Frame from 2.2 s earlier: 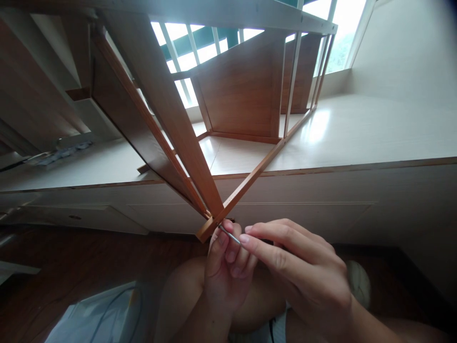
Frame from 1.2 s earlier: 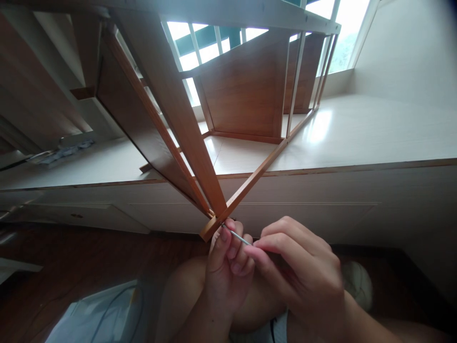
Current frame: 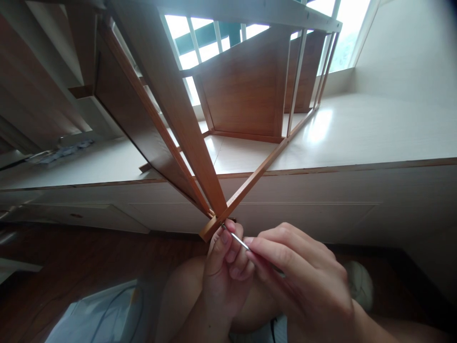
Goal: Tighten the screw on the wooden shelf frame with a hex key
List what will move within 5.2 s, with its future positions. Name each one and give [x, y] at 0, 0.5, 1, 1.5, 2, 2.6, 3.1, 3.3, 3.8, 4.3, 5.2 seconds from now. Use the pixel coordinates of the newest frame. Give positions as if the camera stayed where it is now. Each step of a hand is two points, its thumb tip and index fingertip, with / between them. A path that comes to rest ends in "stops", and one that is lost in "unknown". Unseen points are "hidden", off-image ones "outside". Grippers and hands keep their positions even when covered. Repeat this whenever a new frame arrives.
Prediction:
right hand: [259, 262]/[245, 253] [259, 254]/[252, 243] [255, 254]/[252, 271] [261, 254]/[246, 242] [249, 253]/[246, 264] [255, 257]/[247, 254] [258, 257]/[246, 243] [261, 257]/[247, 240] [253, 252]/[247, 248] [256, 253]/[248, 246] [259, 252]/[251, 232]

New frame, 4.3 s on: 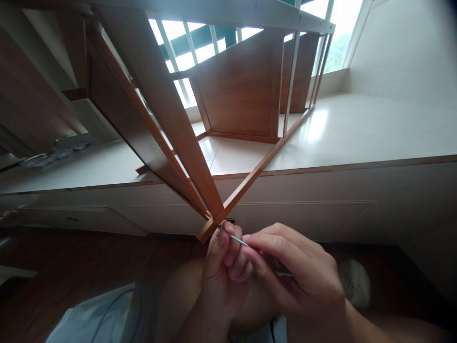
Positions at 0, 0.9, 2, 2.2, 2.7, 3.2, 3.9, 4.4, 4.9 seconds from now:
right hand: [253, 254]/[244, 247] [256, 253]/[246, 234] [257, 254]/[246, 251] [256, 256]/[244, 250] [258, 255]/[244, 236] [248, 253]/[244, 248] [253, 256]/[242, 248] [254, 260]/[240, 240] [247, 251]/[242, 245]

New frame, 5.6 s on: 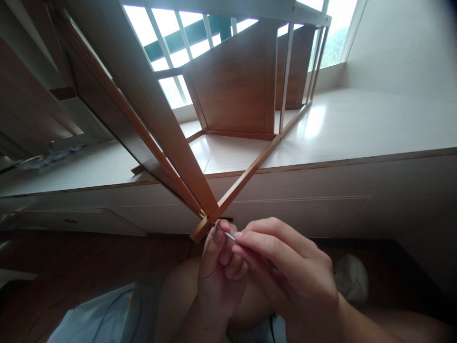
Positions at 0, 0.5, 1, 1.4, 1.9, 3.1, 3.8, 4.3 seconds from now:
right hand: [243, 256]/[234, 245] [244, 257]/[233, 242] [243, 256]/[234, 241] [242, 252]/[237, 235] [236, 250]/[248, 254] [244, 252]/[235, 233] [231, 253]/[239, 257] [245, 250]/[234, 239]

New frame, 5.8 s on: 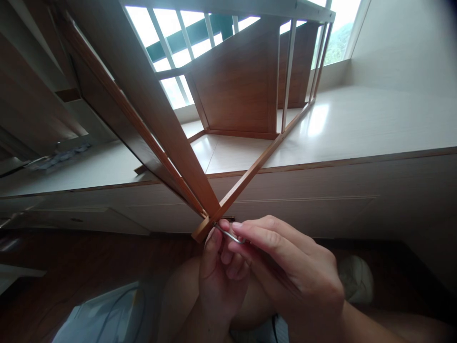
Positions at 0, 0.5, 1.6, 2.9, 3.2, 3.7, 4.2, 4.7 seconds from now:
left hand: [218, 231]/[226, 247] [218, 230]/[227, 240] [219, 228]/[228, 230] [221, 230]/[228, 229] [220, 229]/[227, 230] [222, 228]/[228, 227] [220, 229]/[227, 230] [218, 230]/[225, 231]
right hand: [244, 250]/[232, 235] [237, 246]/[231, 231] [246, 249]/[234, 241] [256, 242]/[241, 233] [252, 247]/[237, 237] [251, 249]/[234, 238] [253, 250]/[240, 233] [243, 250]/[242, 246]

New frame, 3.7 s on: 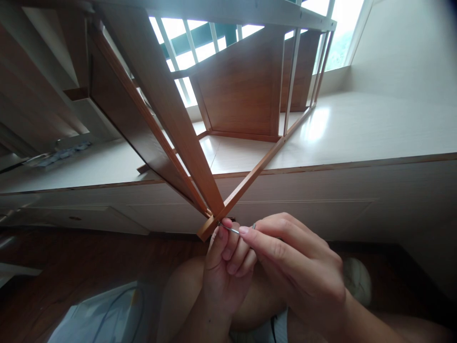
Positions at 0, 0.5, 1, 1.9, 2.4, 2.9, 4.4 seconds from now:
left hand: [226, 227]/[233, 227] [225, 228]/[231, 229] [222, 229]/[229, 230] [225, 229]/[232, 228] [227, 229]/[229, 249] [225, 231]/[229, 236] [226, 229]/[232, 228]
right hand: [256, 248]/[240, 236] [257, 248]/[246, 231] [247, 248]/[247, 244] [255, 250]/[240, 236] [254, 252]/[244, 227] [248, 252]/[239, 227] [251, 248]/[239, 237]

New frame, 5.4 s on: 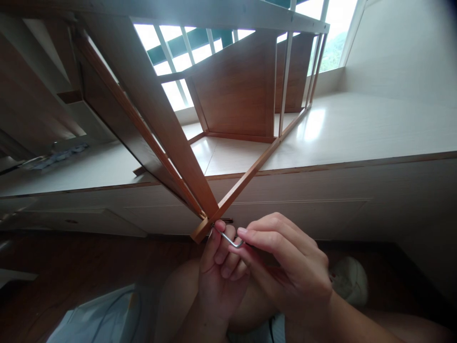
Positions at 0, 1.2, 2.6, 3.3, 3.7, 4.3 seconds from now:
right hand: [245, 245]/[238, 238] [242, 255]/[230, 248] [237, 250]/[238, 254] [245, 253]/[234, 248] [247, 252]/[231, 239] [244, 250]/[241, 244]

